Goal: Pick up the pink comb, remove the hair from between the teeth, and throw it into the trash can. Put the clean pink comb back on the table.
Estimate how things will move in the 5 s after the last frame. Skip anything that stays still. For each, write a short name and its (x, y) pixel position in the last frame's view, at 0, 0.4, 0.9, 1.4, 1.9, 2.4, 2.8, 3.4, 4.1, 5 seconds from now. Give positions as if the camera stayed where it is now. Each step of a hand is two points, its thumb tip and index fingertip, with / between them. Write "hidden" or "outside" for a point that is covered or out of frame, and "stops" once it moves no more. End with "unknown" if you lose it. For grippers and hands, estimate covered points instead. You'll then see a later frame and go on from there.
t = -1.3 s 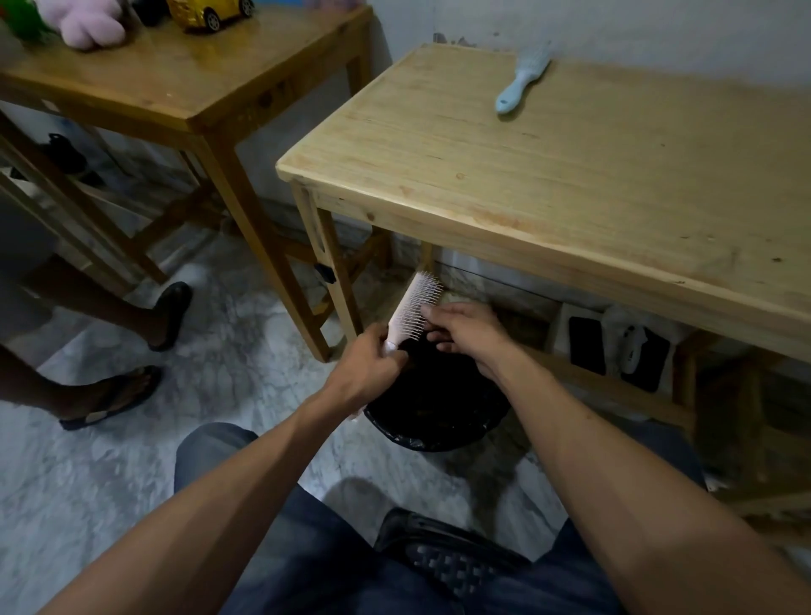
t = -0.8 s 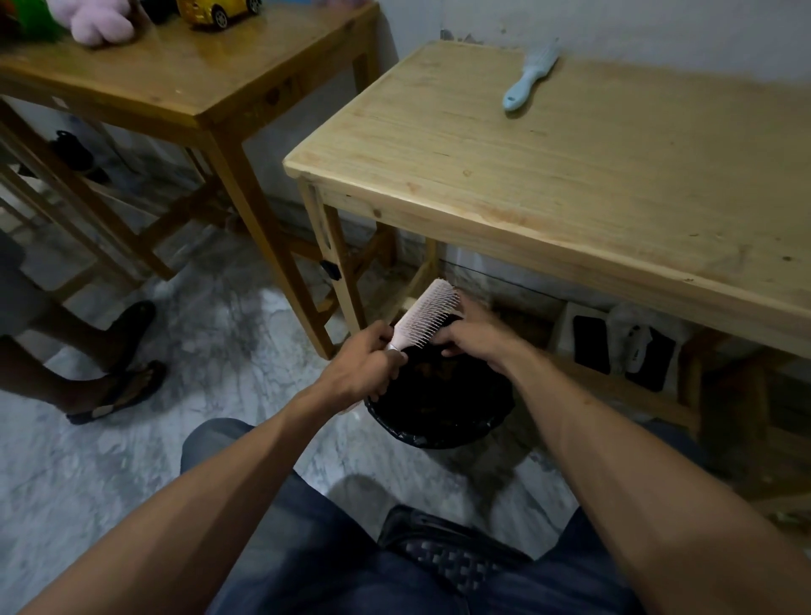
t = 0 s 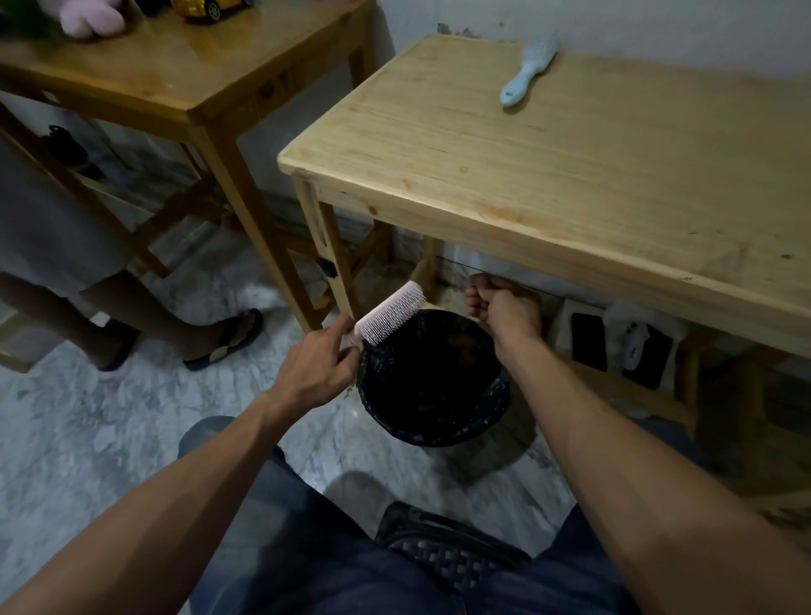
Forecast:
pink comb: (383, 318) (372, 311) (394, 308) (388, 318) (346, 328) (387, 315) (392, 325) (384, 317) (328, 295) (573, 29)
left hand: (360, 347)/(354, 337) (358, 335)/(356, 336) (368, 337)/(363, 328) (360, 344)/(359, 339) (326, 350)/(325, 342) (361, 347)/(363, 341) (364, 348)/(370, 346) (374, 350)/(367, 346) (328, 342)/(324, 323) (539, 97)/(516, 115)
right hand: (474, 290)/(468, 285) (457, 300)/(449, 301) (425, 310)/(418, 317) (433, 309)/(428, 314) (460, 302)/(451, 303) (420, 303)/(421, 303) (425, 317)/(429, 331) (417, 293)/(415, 307) (354, 244)/(355, 249) outside

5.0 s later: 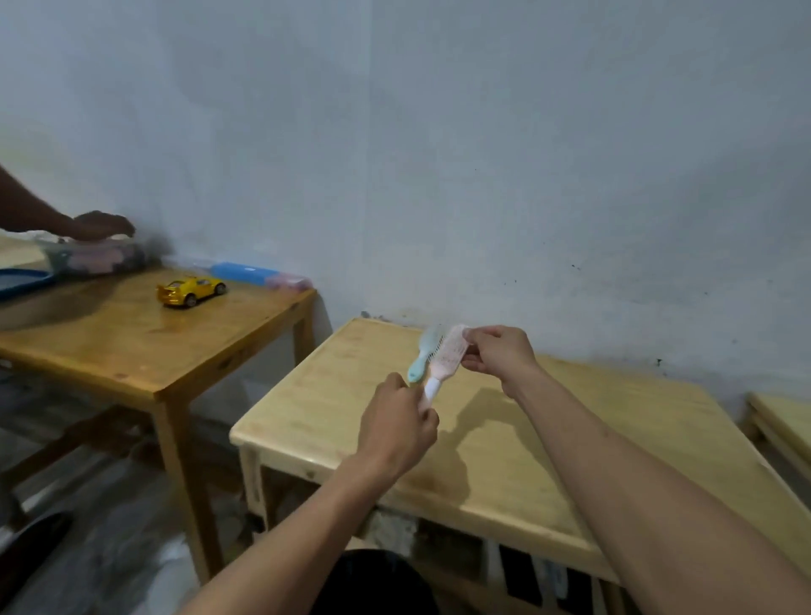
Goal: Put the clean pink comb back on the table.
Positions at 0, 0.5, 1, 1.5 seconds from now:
pink comb: (442, 363) (461, 351) (454, 349) (454, 338)
left hand: (427, 406)/(415, 414) (454, 371)/(450, 366) (446, 387)/(445, 381) (468, 359)/(450, 353)
right hand: (465, 334)/(466, 341) (477, 337)/(474, 338) (472, 336)/(468, 339) (483, 339)/(479, 341)

